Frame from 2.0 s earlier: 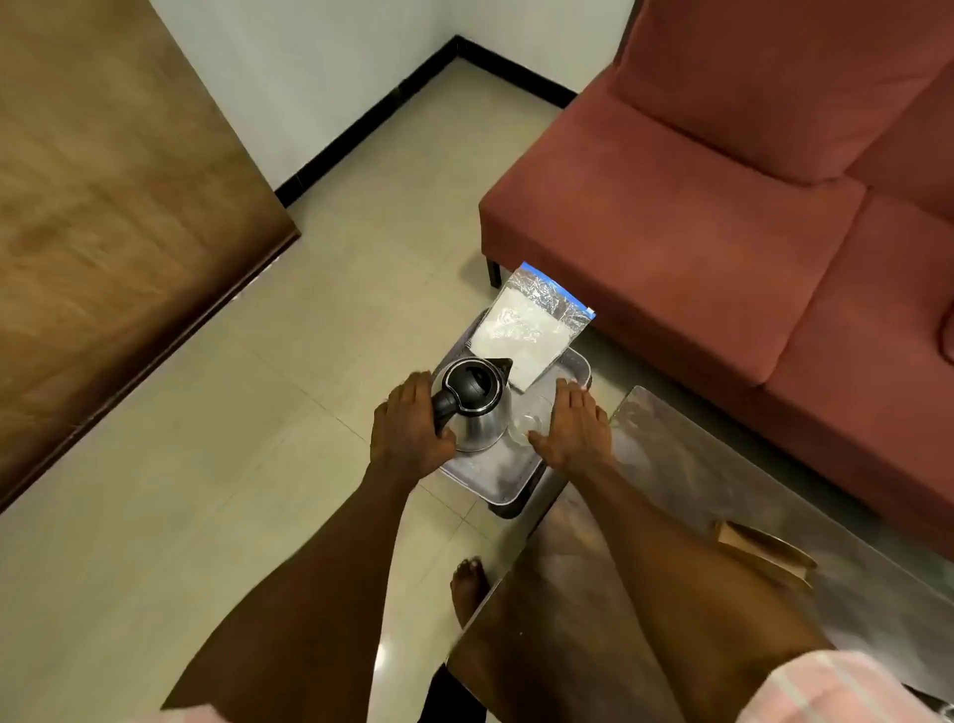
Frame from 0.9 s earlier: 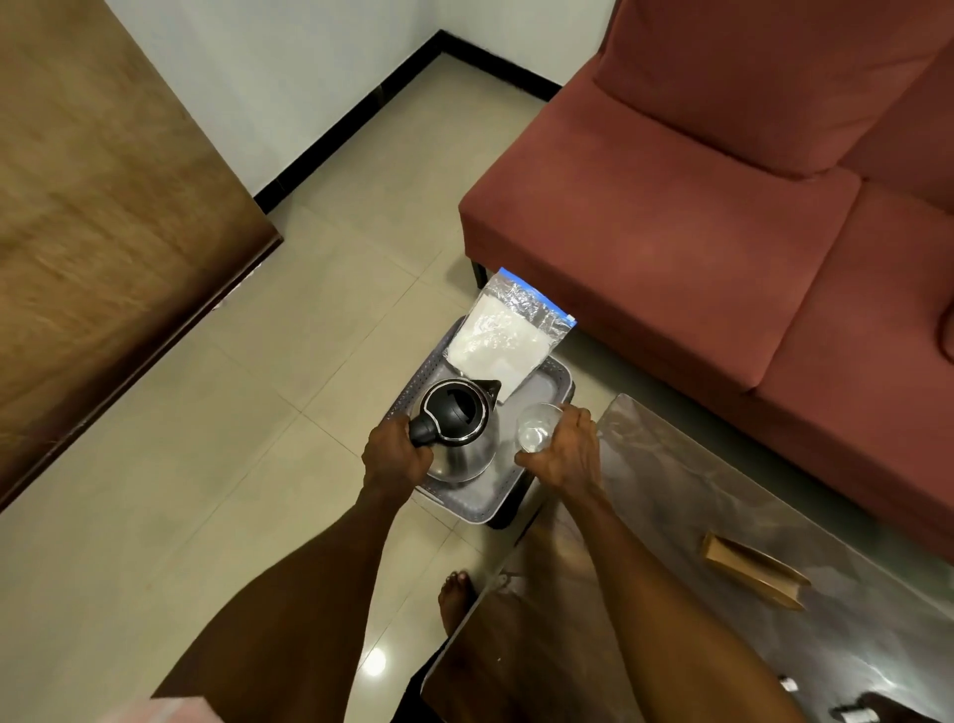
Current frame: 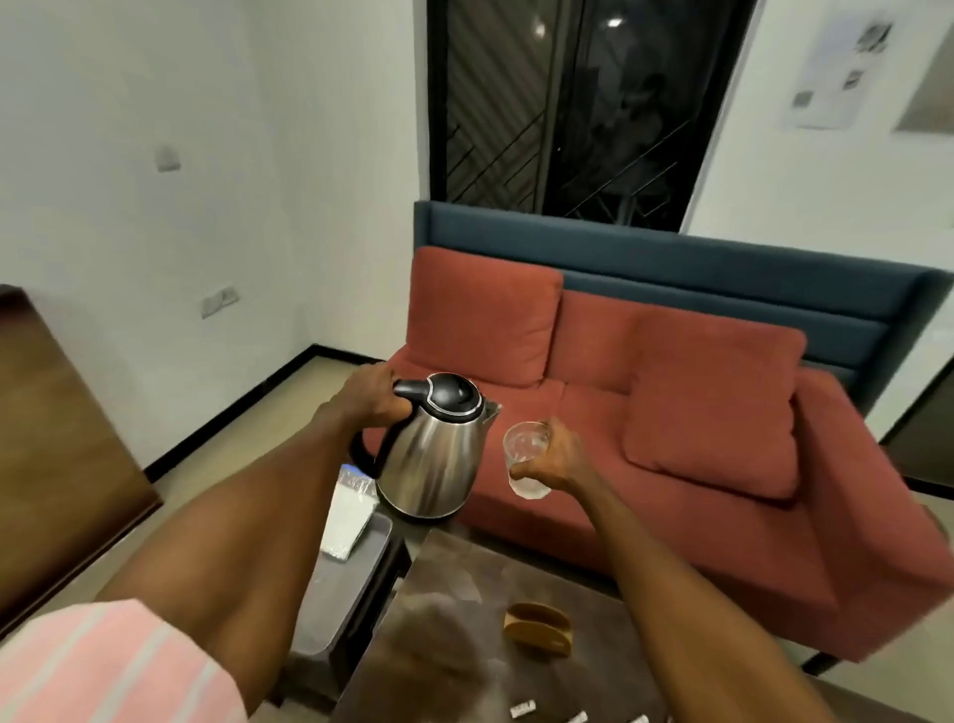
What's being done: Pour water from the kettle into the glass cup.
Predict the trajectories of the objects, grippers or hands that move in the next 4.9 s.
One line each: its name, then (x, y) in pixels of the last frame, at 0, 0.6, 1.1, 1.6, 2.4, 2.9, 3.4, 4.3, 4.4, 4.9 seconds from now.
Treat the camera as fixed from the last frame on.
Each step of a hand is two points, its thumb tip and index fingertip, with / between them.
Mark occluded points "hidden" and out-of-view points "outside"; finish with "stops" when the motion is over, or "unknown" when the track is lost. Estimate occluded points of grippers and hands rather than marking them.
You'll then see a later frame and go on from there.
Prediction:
steel kettle with black handle: (435, 446) (526, 391) (532, 365) (510, 346) (500, 338) (495, 333) (483, 337) stops
clear glass cup: (528, 458) (626, 436) (615, 432) (582, 426) (571, 438) (565, 441) (551, 440) (545, 446) stops
left hand: (394, 405)/(388, 402) (532, 330)/(524, 325) (554, 316)/(554, 301) (532, 302)/(536, 287) (515, 301)/(520, 284) (508, 296)/(515, 281) (495, 300)/(503, 284) (493, 294)/(499, 278) stops
right hand: (510, 474)/(538, 437) (601, 448)/(644, 407) (586, 442)/(633, 400) (549, 433)/(601, 393) (537, 438)/(590, 403) (531, 440)/(584, 408) (518, 437)/(574, 404) (514, 438)/(566, 411) stops

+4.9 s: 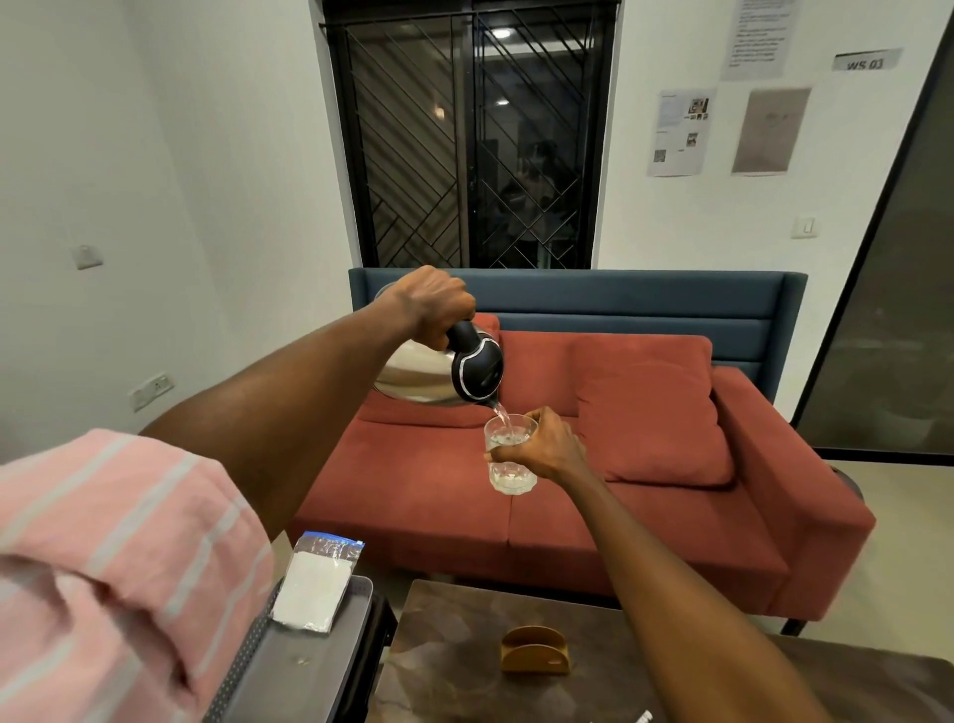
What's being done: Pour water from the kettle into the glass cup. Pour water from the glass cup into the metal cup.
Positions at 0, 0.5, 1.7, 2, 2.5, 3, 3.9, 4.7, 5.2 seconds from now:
steel kettle with black handle: (435, 368) (432, 367) (415, 377) (404, 392) (351, 465) (288, 581) (284, 675) (285, 679) (267, 683)
clear glass cup: (511, 455) (508, 453) (494, 447) (492, 443) (450, 463) (369, 530) (309, 628) (322, 627) (334, 607)
left hand: (440, 337)/(446, 323) (438, 337)/(444, 322) (420, 348)/(428, 332) (408, 360)/(413, 345) (335, 430)/(329, 425) (242, 561)/(235, 563) (229, 664)/(223, 657) (230, 678)/(220, 670) (272, 663)/(250, 621)
right hand: (483, 452)/(524, 424) (479, 450)/(519, 422) (467, 447)/(505, 417) (466, 443)/(502, 410) (426, 471)/(454, 427) (352, 549)/(380, 503) (291, 660)/(316, 611) (302, 657)/(330, 609) (311, 634)/(344, 590)

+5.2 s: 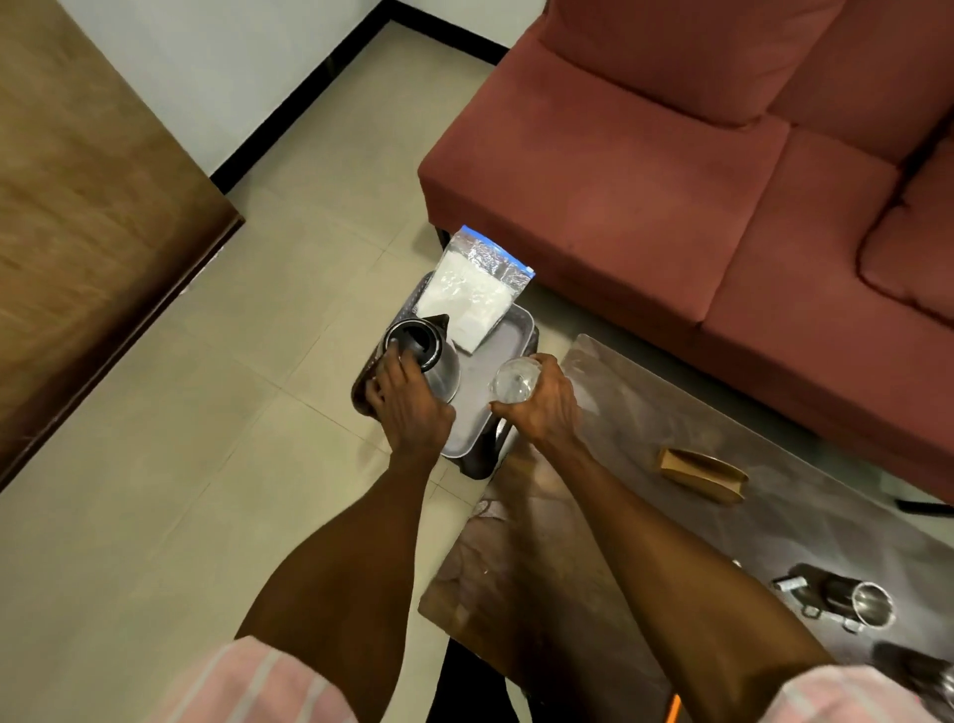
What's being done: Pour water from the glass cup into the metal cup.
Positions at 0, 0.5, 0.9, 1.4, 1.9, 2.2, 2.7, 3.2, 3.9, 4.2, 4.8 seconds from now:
clear glass cup: (517, 382) (661, 425) (817, 515) (922, 575) outside (918, 555) (878, 539) (857, 540) stops
left hand: (435, 412)/(411, 354) (620, 464)/(619, 400) (862, 615)/(853, 520) outside outside outside (929, 586)/(916, 535) (903, 584)/(897, 533) (895, 583)/(896, 535) (853, 559)/(861, 522) (864, 571)/(861, 527)
right hand: (487, 407)/(531, 360) (646, 449)/(707, 409) (833, 546)/(898, 515) outside outside outside (939, 567)/(953, 547) (910, 566)/(929, 547) (911, 569)/(917, 549) (920, 590)/(951, 564) (940, 611)/outside

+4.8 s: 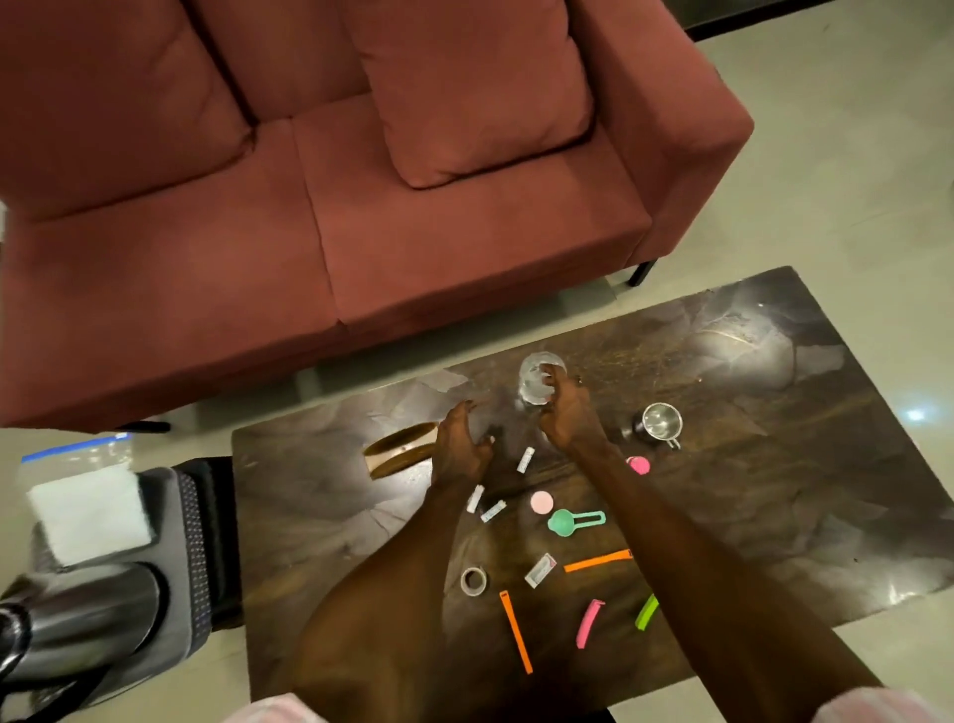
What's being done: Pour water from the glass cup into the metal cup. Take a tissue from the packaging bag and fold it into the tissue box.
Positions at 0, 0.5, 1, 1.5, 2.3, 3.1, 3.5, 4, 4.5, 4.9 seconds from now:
clear zip bag of tissues with blue seal: (86, 501) (86, 501) (86, 501) (99, 490) outside hidden hidden hidden hidden hidden
left hand: (493, 435)/(473, 402) (186, 509)/(174, 490) (1, 527)/outside (57, 473)/(32, 477) outside unknown
right hand: (546, 416)/(546, 370) (287, 480)/(275, 438) (91, 520)/(82, 498) (126, 468)/(121, 454) outside/(20, 334) unknown

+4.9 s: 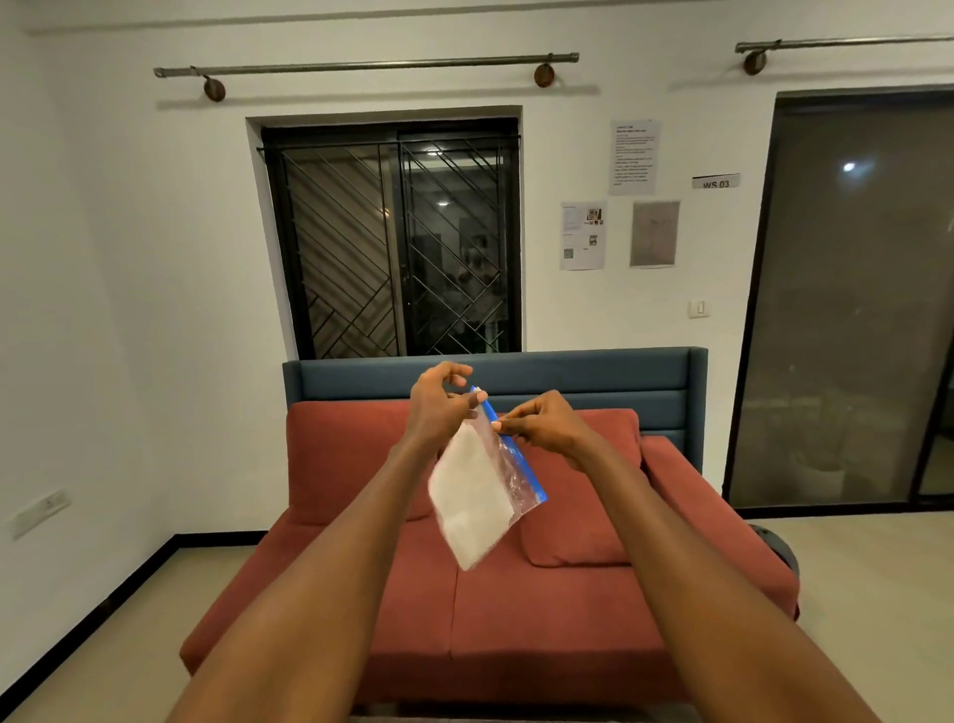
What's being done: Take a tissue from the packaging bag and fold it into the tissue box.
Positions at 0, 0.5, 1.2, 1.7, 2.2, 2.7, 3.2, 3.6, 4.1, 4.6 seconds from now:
clear zip bag of tissues with blue seal: (483, 480) (510, 463) (498, 477) (509, 477) (481, 479) (497, 490) (516, 487) (522, 503) (509, 509) (505, 515)
left hand: (483, 393)/(469, 378) (492, 415)/(494, 423) (483, 412)/(488, 418) (497, 412)/(501, 418) (487, 421)/(480, 425) (505, 430)/(505, 435) (533, 433)/(522, 440) (529, 443)/(515, 451) (519, 456)/(515, 467) (508, 453)/(496, 466)
right hand: (499, 428)/(500, 430) (488, 424)/(495, 427) (492, 424)/(497, 439) (513, 413)/(515, 430) (531, 422)/(520, 422) (527, 462)/(520, 465) (531, 473)/(537, 446) (542, 466)/(544, 463) (527, 499)/(529, 471) (519, 471)/(520, 463)

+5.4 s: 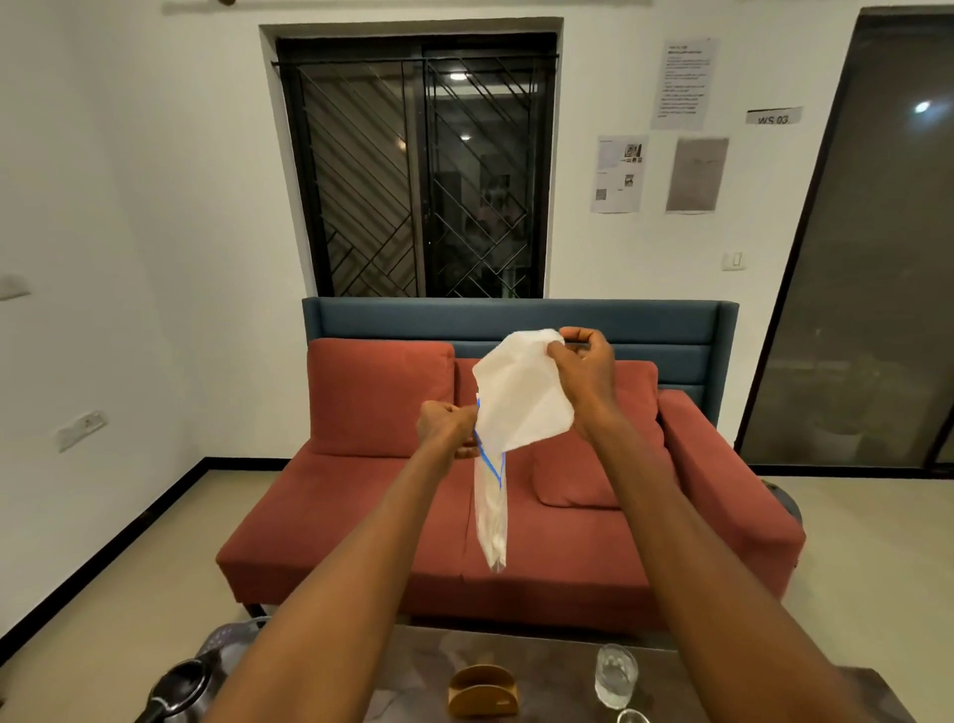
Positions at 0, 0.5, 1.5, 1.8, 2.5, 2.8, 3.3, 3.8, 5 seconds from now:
clear zip bag of tissues with blue seal: (490, 492) (402, 540) outside outside outside outside hidden hidden hidden
white tissue: (523, 389) (468, 480) (352, 711) outside (405, 633) (459, 521) (517, 397) (524, 362) (541, 371)
left hand: (484, 416)/(470, 422) (385, 499)/(396, 500) outside outside (352, 652)/(393, 656) (459, 562)/(458, 557) (498, 413)/(498, 404) (533, 364)/(535, 357) (524, 384)/(535, 383)
right hand: (551, 346)/(561, 335) (514, 464)/(485, 445) outside outside (415, 591)/(411, 580) (468, 480)/(469, 467) (536, 358)/(534, 350) (537, 357)/(532, 352) (553, 366)/(557, 362)

